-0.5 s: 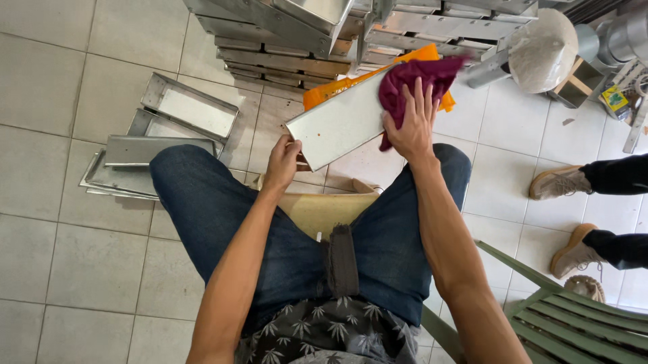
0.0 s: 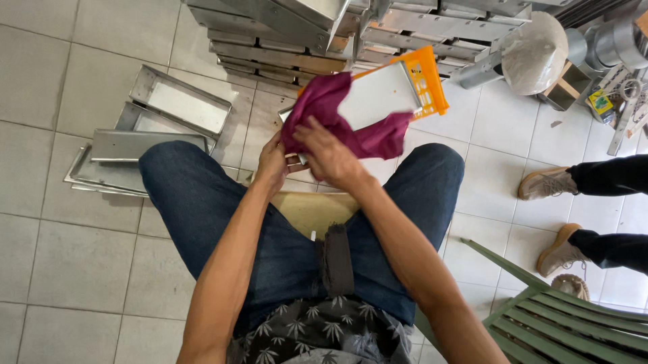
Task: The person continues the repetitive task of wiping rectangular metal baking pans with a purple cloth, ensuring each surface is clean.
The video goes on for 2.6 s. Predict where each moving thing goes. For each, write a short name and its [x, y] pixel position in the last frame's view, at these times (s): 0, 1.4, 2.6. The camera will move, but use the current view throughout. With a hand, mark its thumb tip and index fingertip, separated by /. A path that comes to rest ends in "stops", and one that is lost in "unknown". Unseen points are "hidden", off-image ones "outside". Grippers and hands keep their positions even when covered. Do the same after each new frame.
purple cloth: [342, 119] [311, 115] [386, 90]
rectangular metal baking pan: [360, 108] [360, 107] [340, 115]
left hand: [289, 135]/[297, 130] [301, 141]/[297, 134] [303, 140]/[296, 136]
right hand: [307, 159]/[293, 140] [317, 150]/[301, 131] [417, 97]/[425, 70]

